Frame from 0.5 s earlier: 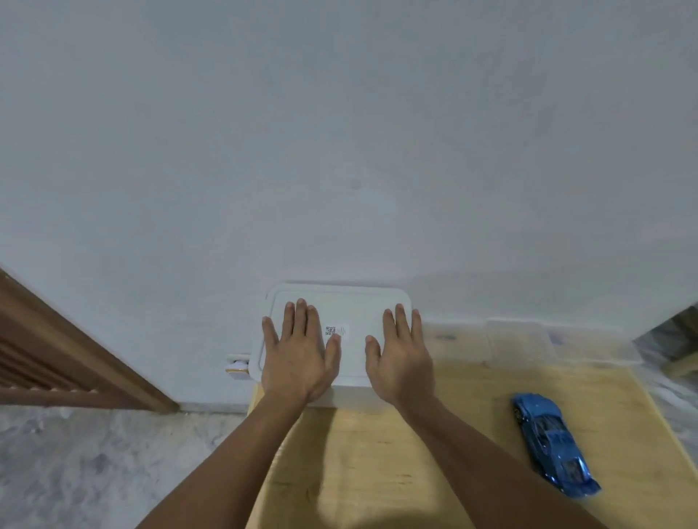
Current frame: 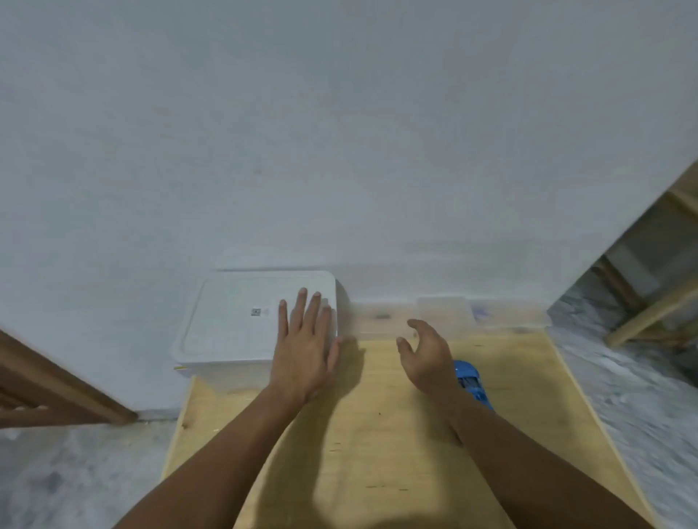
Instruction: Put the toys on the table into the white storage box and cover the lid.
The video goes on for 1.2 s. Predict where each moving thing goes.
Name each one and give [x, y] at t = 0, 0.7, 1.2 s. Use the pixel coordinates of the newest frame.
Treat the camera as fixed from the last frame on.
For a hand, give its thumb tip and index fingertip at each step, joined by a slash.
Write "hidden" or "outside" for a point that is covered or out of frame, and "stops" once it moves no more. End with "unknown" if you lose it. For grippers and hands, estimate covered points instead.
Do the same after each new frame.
blue toy car: [472, 389] [454, 407] [422, 417]
left hand: [338, 336]/[324, 312] [381, 451]/[355, 398] [375, 459]/[356, 399]
right hand: [401, 341]/[408, 327] [441, 428]/[459, 382] [402, 434]/[429, 391]

